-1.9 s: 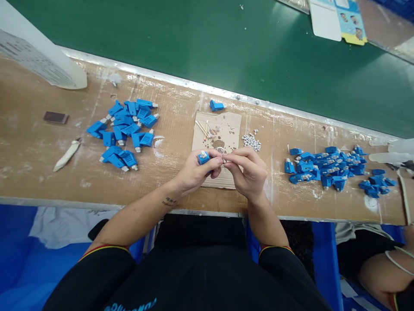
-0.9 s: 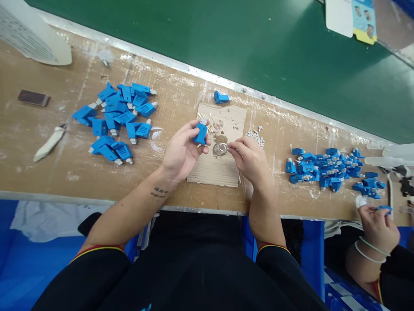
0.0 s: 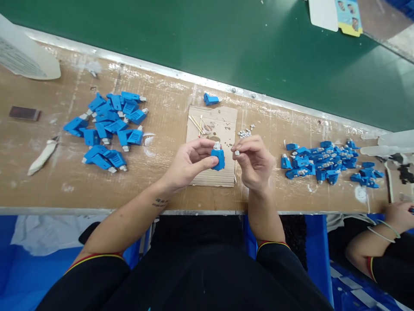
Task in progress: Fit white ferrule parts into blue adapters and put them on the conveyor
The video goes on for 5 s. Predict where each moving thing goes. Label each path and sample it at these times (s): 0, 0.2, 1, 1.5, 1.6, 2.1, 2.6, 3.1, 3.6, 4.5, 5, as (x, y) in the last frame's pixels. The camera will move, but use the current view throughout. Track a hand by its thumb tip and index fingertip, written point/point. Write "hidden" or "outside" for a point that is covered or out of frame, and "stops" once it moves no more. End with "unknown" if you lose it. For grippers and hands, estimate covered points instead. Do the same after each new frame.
blue adapter with white tip: (218, 157) (220, 161) (218, 160) (220, 163) (221, 168) (260, 142) hidden hidden hidden hidden hidden
blue adapter with white tip: (138, 116) (138, 116) (138, 116) (138, 116) (138, 116) (138, 116) (143, 116) (154, 123) (198, 160) (203, 164) (201, 164)
small white ferrule: (237, 153) (231, 155) (225, 156) hidden hidden hidden hidden hidden hidden hidden hidden
left hand: (222, 159)/(217, 149) (224, 162)/(222, 152) (224, 161)/(220, 151) (226, 167)/(218, 154) (226, 170)/(215, 151) (192, 135)/(180, 117) (139, 122)/(136, 115) (166, 118)/(157, 120) (230, 167)/(216, 165) (231, 173)/(221, 172) (227, 173)/(217, 175)
right hand: (237, 154)/(234, 153) (231, 158)/(227, 154) (224, 157)/(222, 156) (225, 168)/(221, 156) (228, 175)/(219, 152) (259, 143)/(259, 136) (262, 137)/(256, 134) (262, 134)/(256, 136) (223, 164)/(227, 161) (219, 167)/(212, 166) (218, 172)/(214, 170)

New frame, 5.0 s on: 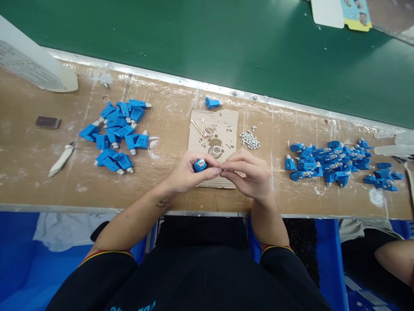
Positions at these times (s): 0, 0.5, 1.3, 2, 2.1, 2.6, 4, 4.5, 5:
blue adapter with white tip: (200, 165) (183, 144) (213, 156) (201, 158) (208, 163) (208, 163) (206, 172) hidden hidden
small white ferrule: (221, 170) (222, 149) (233, 154) (225, 159) (220, 160) (214, 162) hidden hidden hidden
left hand: (226, 173)/(217, 176) (187, 145)/(184, 135) (218, 162)/(213, 149) (222, 167)/(214, 155) (221, 179)/(216, 160) (221, 174)/(219, 157) (216, 177)/(218, 135) (153, 139)/(146, 136) (149, 139)/(145, 126)
right hand: (217, 173)/(212, 170) (222, 150)/(220, 151) (233, 156)/(230, 152) (224, 162)/(221, 158) (220, 162)/(216, 158) (215, 163)/(211, 161) (201, 176)/(198, 172) (320, 139)/(341, 136) (258, 146)/(253, 146)

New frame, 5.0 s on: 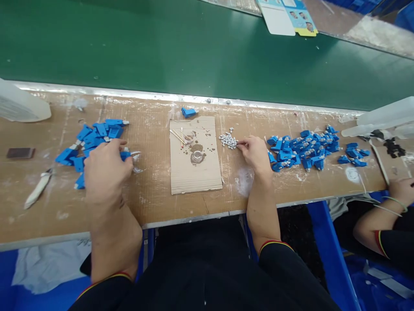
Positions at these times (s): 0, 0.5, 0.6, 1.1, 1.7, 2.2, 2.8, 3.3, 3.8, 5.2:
blue adapter with white tip: (125, 156) (127, 138) (131, 139) (164, 168) (175, 171) (159, 159) (160, 154) (184, 163) (182, 163) (186, 172)
small white ferrule: hidden hidden hidden (216, 156) (209, 156) (205, 156) (202, 154) (202, 159) (196, 164) hidden
left hand: (129, 154)/(124, 143) (132, 143)/(111, 123) (136, 140)/(114, 123) (172, 152)/(170, 140) (199, 166)/(196, 171) (167, 160)/(158, 145) (168, 154)/(163, 143) (192, 164)/(194, 155) (197, 163)/(190, 155) (198, 176)/(192, 175)
right hand: (239, 145)/(234, 146) (244, 141)/(238, 139) (244, 139)/(237, 136) (213, 160)/(212, 156) (196, 172)/(189, 171) (205, 155)/(201, 157) (201, 156)/(200, 158) (201, 160)/(199, 160) (196, 166)/(193, 163) (188, 177)/(184, 168)

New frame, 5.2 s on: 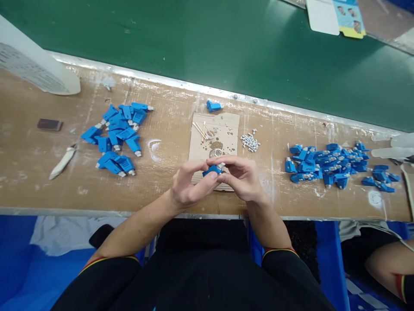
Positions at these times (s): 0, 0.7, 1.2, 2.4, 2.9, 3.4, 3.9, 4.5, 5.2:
blue adapter with white tip: (134, 145) (133, 141) (142, 124) (187, 155) (174, 150) (180, 140) (210, 161) (209, 157) (177, 135)
small white ferrule: hidden hidden hidden (222, 154) (221, 153) (227, 153) (230, 160) (224, 166) (223, 151)
left hand: (217, 174)/(215, 174) (146, 133)/(131, 136) (143, 119)/(126, 114) (196, 142)/(195, 143) (182, 141)/(185, 138) (186, 126)/(183, 132) (221, 168)/(218, 146) (216, 162)/(211, 149) (188, 137)/(177, 128)
right hand: (213, 177)/(208, 166) (327, 144)/(333, 142) (228, 152)/(224, 155) (223, 154)/(219, 154) (221, 153)/(218, 155) (226, 153)/(223, 152) (230, 164)/(226, 161) (223, 167)/(220, 164) (223, 149)/(220, 151)

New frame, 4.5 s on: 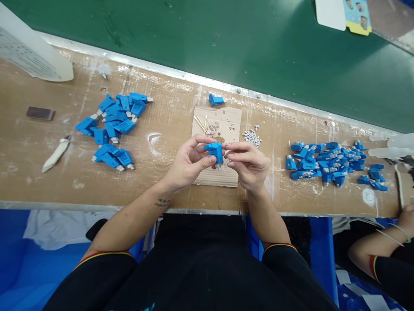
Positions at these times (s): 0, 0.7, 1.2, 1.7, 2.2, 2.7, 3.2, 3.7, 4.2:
blue adapter with white tip: (215, 152) (183, 128) (181, 127) (205, 142) (216, 153) (215, 155) (220, 166) (223, 176) (226, 170)
small white ferrule: (227, 162) (225, 146) (222, 150) (231, 157) (224, 160) hidden hidden hidden hidden
left hand: (221, 158)/(214, 144) (191, 131)/(179, 121) (190, 129)/(177, 119) (210, 146)/(206, 135) (219, 158)/(216, 145) (223, 166)/(213, 153) (229, 182)/(214, 166) (224, 167)/(221, 159) (217, 189)/(215, 162)
right hand: (227, 162)/(222, 160) (225, 145)/(222, 147) (222, 151)/(220, 154) (231, 160)/(229, 156) (221, 164)/(221, 162) (217, 167)/(218, 165) (219, 182)/(217, 161) (228, 185)/(216, 166) (234, 176)/(223, 166)

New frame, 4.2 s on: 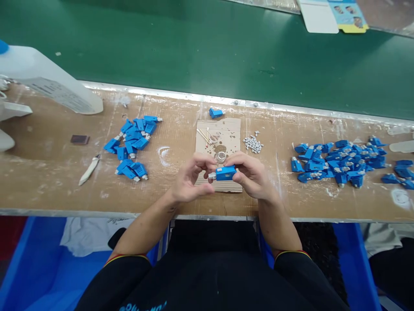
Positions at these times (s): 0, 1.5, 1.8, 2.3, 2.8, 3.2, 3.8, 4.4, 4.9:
blue adapter with white tip: (140, 143) (141, 144) (142, 142) (150, 139) (200, 164) (203, 169) (204, 169) (203, 169) (187, 153)
small white ferrule: hidden hidden hidden hidden (252, 152) (224, 168) (222, 172) (223, 169) (227, 156)
left hand: (215, 191)/(214, 167) (146, 145)/(138, 147) (147, 147)/(138, 141) (166, 144)/(137, 139) (222, 171)/(216, 161) (229, 170)/(222, 172) (227, 167)/(220, 176) (227, 170)/(220, 174) (189, 150)/(189, 145)
right hand: (230, 179)/(222, 171) (347, 155)/(359, 161) (268, 143)/(265, 141) (262, 146)/(257, 145) (253, 152)/(255, 152) (223, 171)/(224, 169) (219, 175)/(217, 169) (223, 170)/(218, 168) (227, 156)/(224, 158)

